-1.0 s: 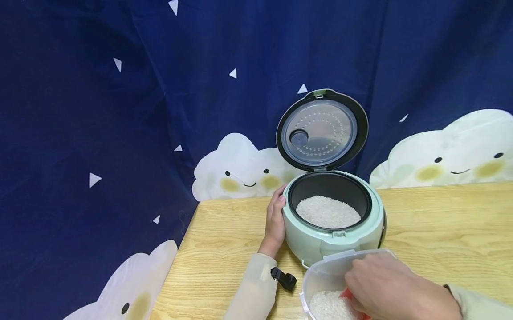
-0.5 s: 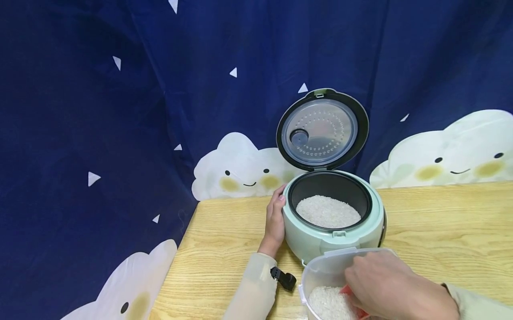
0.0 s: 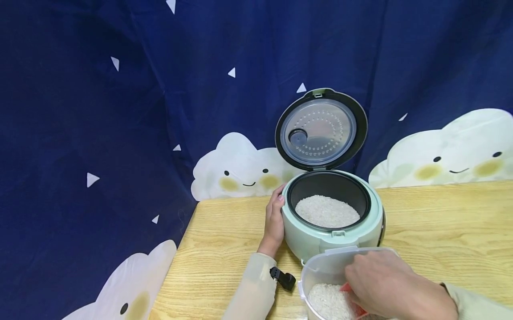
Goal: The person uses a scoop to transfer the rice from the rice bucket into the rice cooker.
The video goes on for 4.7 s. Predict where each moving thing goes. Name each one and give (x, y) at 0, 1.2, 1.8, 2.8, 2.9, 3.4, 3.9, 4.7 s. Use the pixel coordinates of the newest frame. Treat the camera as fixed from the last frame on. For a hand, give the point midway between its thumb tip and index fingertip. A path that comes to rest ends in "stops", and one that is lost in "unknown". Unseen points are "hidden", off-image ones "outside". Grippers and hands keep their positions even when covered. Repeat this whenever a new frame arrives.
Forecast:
pink plastic rice scoop: (350, 299) (344, 302) (343, 304) (341, 303) (341, 303) (336, 301) stops
right hand: (360, 291) (357, 296) (356, 306) (349, 305) (349, 305) (349, 301) (350, 295) (357, 300)

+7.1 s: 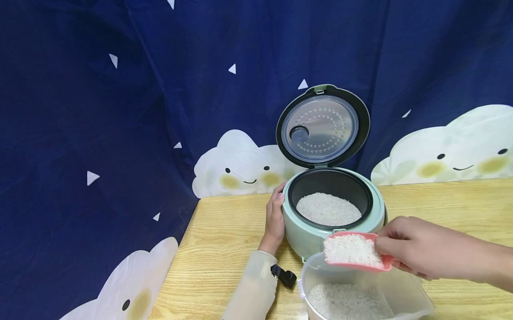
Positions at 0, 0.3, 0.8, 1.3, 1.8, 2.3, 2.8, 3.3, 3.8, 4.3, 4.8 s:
pink plastic rice scoop: (362, 251) (364, 225) (353, 189) (351, 178) (351, 172) (350, 170) (350, 175) (349, 190) (353, 221) (358, 263) (361, 276)
right hand: (387, 256) (390, 235) (373, 200) (366, 186) (368, 181) (367, 182) (371, 188) (372, 205) (375, 236) (380, 273) (382, 288)

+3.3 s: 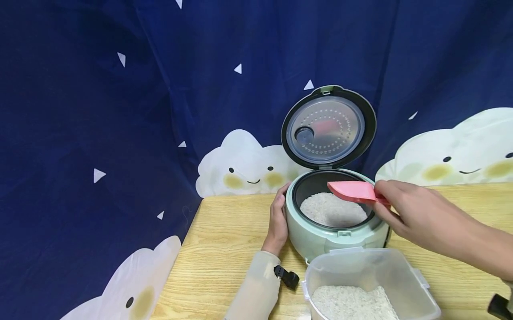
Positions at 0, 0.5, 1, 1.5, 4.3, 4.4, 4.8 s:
pink plastic rice scoop: (355, 191) (359, 222) (363, 265) (366, 279) hidden (358, 309) (352, 309)
right hand: (378, 207) (380, 238) (385, 276) (388, 291) unknown

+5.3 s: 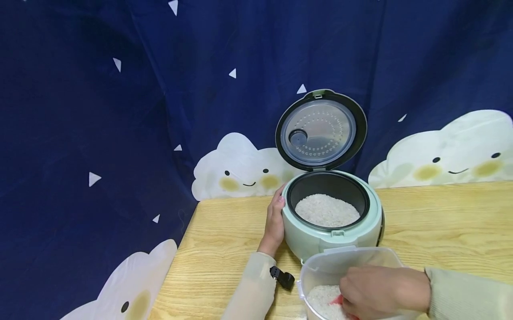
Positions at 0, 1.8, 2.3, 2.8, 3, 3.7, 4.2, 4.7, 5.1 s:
pink plastic rice scoop: (342, 307) (338, 306) (339, 306) (340, 306) (340, 305) (337, 304) (337, 301) stops

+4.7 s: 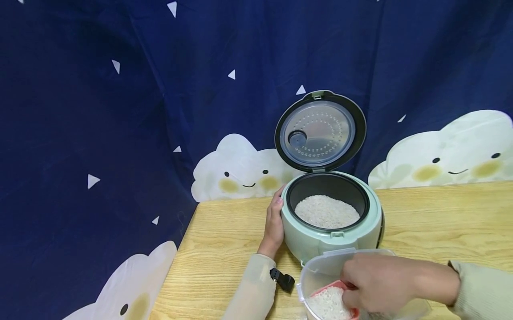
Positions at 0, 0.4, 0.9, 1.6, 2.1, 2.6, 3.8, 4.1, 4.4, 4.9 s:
pink plastic rice scoop: (337, 302) (337, 299) (339, 294) (347, 284) (356, 266) (361, 234) (351, 185) (350, 181) (348, 178) (346, 173)
right hand: (354, 303) (354, 297) (356, 286) (365, 279) (374, 263) (382, 238) (365, 193) (364, 190) (364, 186) (364, 183)

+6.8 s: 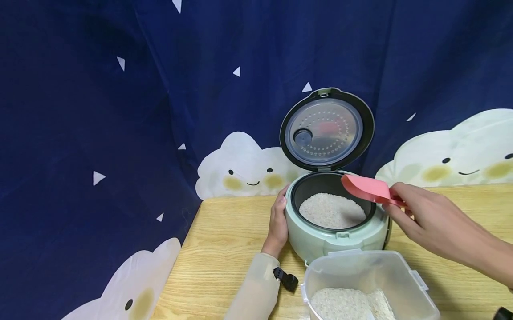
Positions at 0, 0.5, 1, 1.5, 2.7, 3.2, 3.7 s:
pink plastic rice scoop: (371, 189) (408, 201) (423, 220) (412, 233) (410, 234) (409, 236) (404, 243)
right hand: (390, 206) (422, 219) (437, 233) (424, 246) (426, 245) (424, 247) (423, 250)

